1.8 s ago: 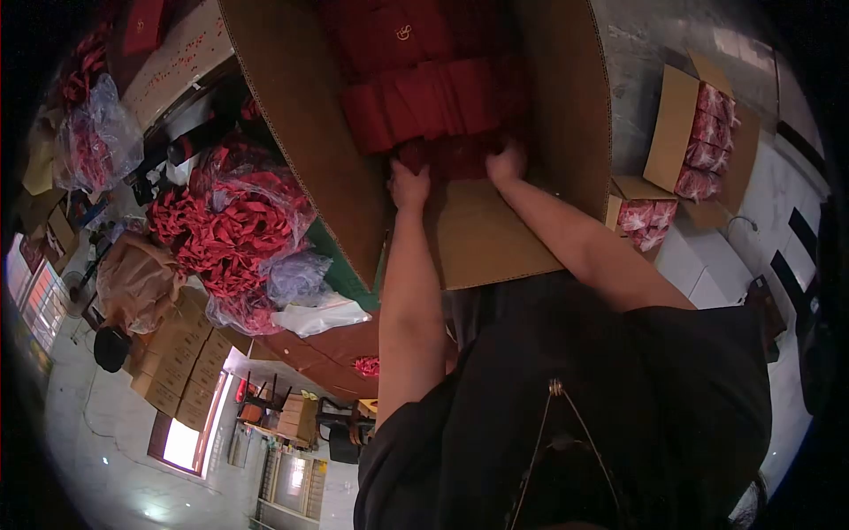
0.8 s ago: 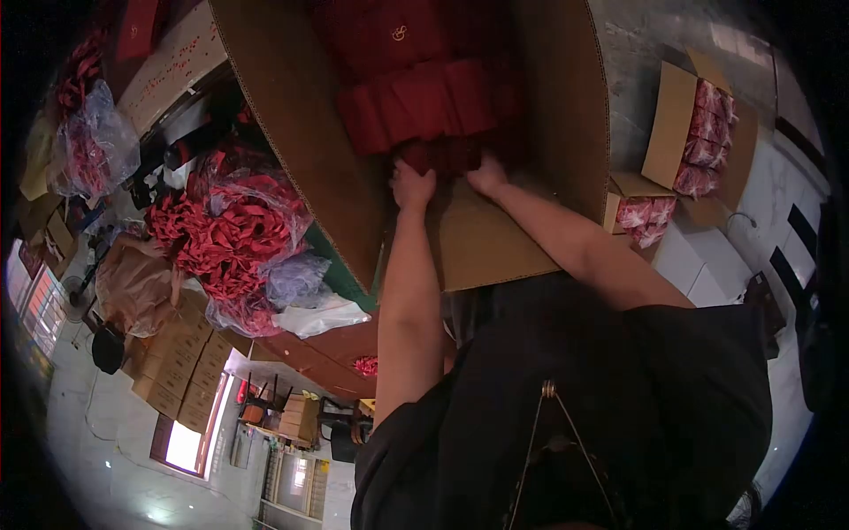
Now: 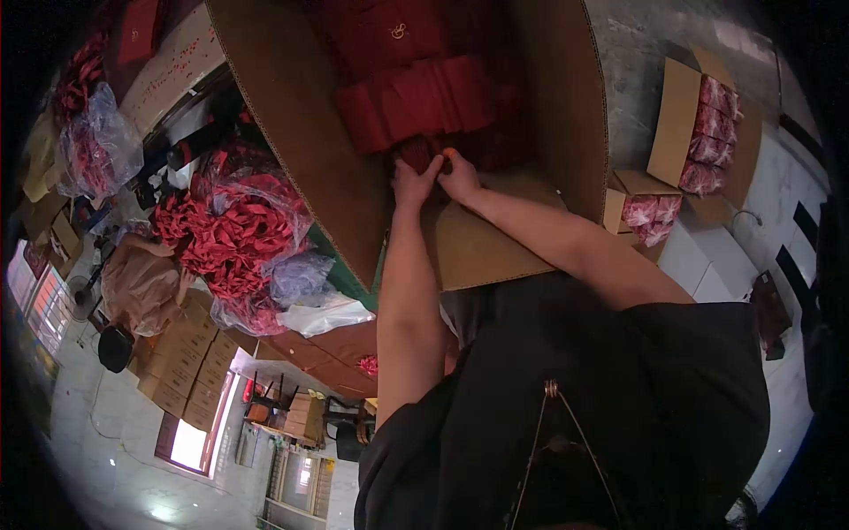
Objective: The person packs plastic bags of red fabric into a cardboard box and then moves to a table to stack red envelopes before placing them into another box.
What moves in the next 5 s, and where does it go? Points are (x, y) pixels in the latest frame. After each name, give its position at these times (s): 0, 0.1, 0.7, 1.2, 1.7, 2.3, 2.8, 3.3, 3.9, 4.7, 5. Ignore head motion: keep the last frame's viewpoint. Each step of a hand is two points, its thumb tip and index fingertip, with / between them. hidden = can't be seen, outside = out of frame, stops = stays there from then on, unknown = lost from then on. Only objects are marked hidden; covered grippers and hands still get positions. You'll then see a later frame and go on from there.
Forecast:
left hand: (442, 159)/(400, 154) (439, 158)/(396, 153) (426, 166)/(392, 161) (439, 158)/(392, 159) (445, 164)/(401, 159) (440, 163)/(399, 157) (448, 166)/(396, 155) (443, 168)/(399, 155) (455, 167)/(399, 154) stops
right hand: (438, 175)/(441, 153) (431, 178)/(429, 157) (491, 147)/(515, 127) (469, 163)/(483, 140) (470, 165)/(471, 141) (474, 154)/(495, 137) (453, 177)/(452, 154) (482, 152)/(491, 133) (456, 171)/(459, 147) (466, 163)/(474, 144) (462, 162)/(460, 144)

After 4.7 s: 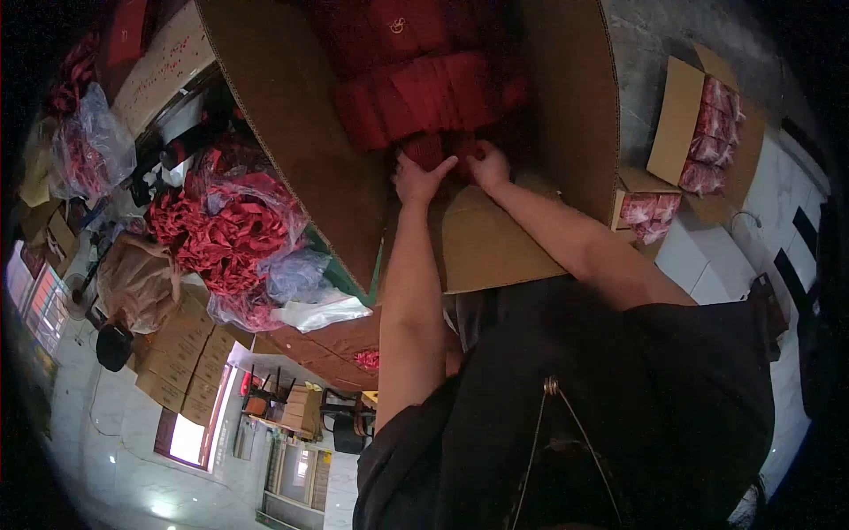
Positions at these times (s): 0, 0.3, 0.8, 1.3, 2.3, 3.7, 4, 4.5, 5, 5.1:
left hand: (452, 162)/(397, 149) (453, 165)/(398, 155) (449, 162)/(397, 150) (453, 161)/(400, 152) (453, 159)/(394, 152) (441, 155)/(388, 164) (442, 158)/(384, 160) stops
right hand: (465, 160)/(473, 142) (461, 161)/(459, 142) (486, 147)/(500, 130) (468, 167)/(476, 150) (468, 154)/(480, 135) (478, 153)/(489, 139) (442, 179)/(440, 156) (468, 151)/(486, 137) (475, 153)/(489, 141) (444, 171)/(451, 154)

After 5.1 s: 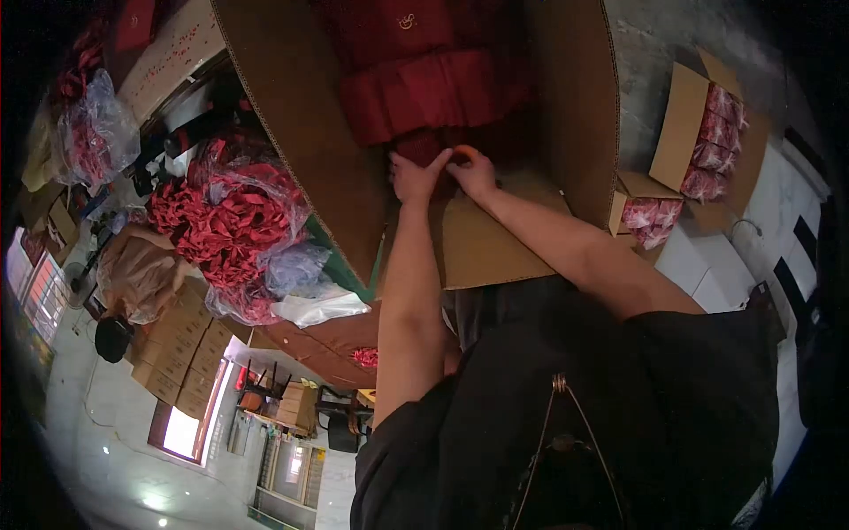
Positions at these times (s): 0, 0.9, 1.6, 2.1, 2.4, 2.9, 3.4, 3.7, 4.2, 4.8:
stack of red envelopes: (421, 147) (422, 146) (430, 145) (427, 146) (427, 147) (425, 146) (423, 148) (423, 150) (409, 156) (407, 196)
left hand: (448, 155)/(385, 154) (446, 156)/(390, 153) (460, 159)/(395, 151) (451, 161)/(396, 149) (451, 162)/(396, 149) (449, 160)/(397, 149) (449, 160)/(389, 151) (461, 167)/(387, 154) (418, 170)/(372, 162) (403, 206)/(354, 188)
right hand: (447, 167)/(454, 151) (494, 134)/(505, 127) (463, 171)/(456, 145) (485, 137)/(494, 134) (484, 140)/(491, 136) (489, 137)/(512, 121) (448, 182)/(457, 151) (455, 186)/(449, 157) (440, 170)/(436, 155) (455, 149)/(452, 148)

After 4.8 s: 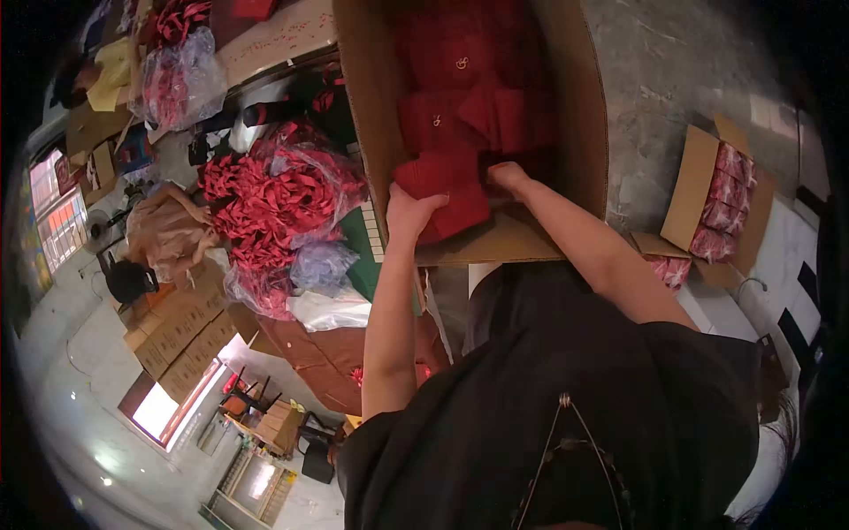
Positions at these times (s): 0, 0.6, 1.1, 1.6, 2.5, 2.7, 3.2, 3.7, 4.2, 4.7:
stack of red envelopes: (443, 193) (443, 332) (442, 421) (427, 428) (402, 417) (401, 408) (406, 423) (387, 420) (382, 409) (377, 418)
left hand: (439, 199)/(401, 180) (466, 359)/(407, 366) (461, 424)/(429, 443) (432, 443)/(415, 452) (417, 434)/(404, 445) (417, 431)/(416, 426) (405, 439)/(407, 433) (391, 431)/(390, 432) (386, 416)/(380, 421) (382, 422)/(375, 427)
right hand: (486, 175)/(484, 175) (504, 250)/(484, 241) (433, 430)/(422, 411) (376, 414)/(406, 415) (391, 418)/(401, 409) (392, 416)/(397, 406) (404, 425)/(403, 416) (387, 424)/(384, 414) (384, 410)/(377, 398) (379, 398)/(376, 388)

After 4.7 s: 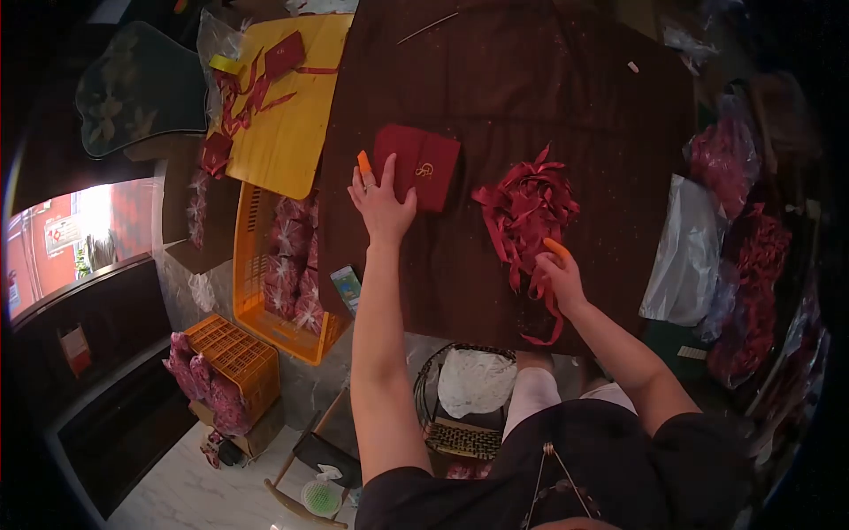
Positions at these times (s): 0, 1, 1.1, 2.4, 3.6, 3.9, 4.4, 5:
stack of red envelopes: (415, 168) (436, 181) (434, 180) (404, 176) (407, 197) stops
left hand: (412, 189)/(394, 155) (436, 209)/(418, 185) (435, 209)/(420, 183) (389, 195)/(374, 183) (438, 312)/(422, 298) (615, 408)/(618, 394) (701, 462)/(707, 457) (691, 484)/(693, 481)
right hand: (540, 256)/(546, 240) (525, 239)/(523, 216) (506, 218)/(503, 192) (424, 193)/(437, 153) (567, 359)/(570, 338) (634, 431)/(638, 413) (675, 500)/(681, 488) (671, 510)/(676, 505)

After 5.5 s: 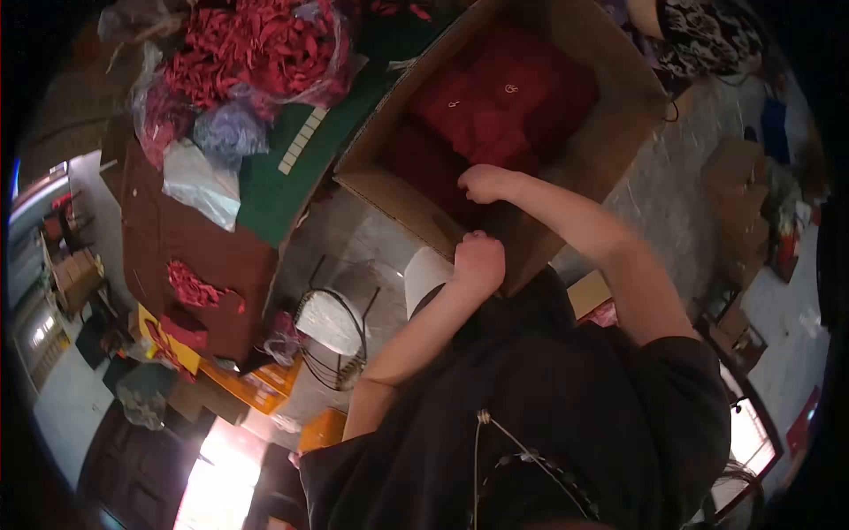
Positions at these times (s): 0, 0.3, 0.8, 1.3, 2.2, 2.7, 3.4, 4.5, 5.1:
left hand: (492, 257)/(489, 245) (497, 200)/(483, 195) (466, 192)/(452, 191) (479, 201)/(472, 202) (443, 187)/(443, 192) (462, 197)/(448, 203) (466, 191)/(442, 197) (468, 197)/(441, 201) (475, 204)/(451, 195)
right hand: (471, 193)/(466, 190) (450, 170)/(444, 170) (449, 165)/(440, 159) (464, 190)/(456, 187) (465, 202)/(444, 200) (462, 206)/(452, 183) (454, 192)/(452, 177) (454, 196)/(443, 178) (453, 190)/(440, 174)

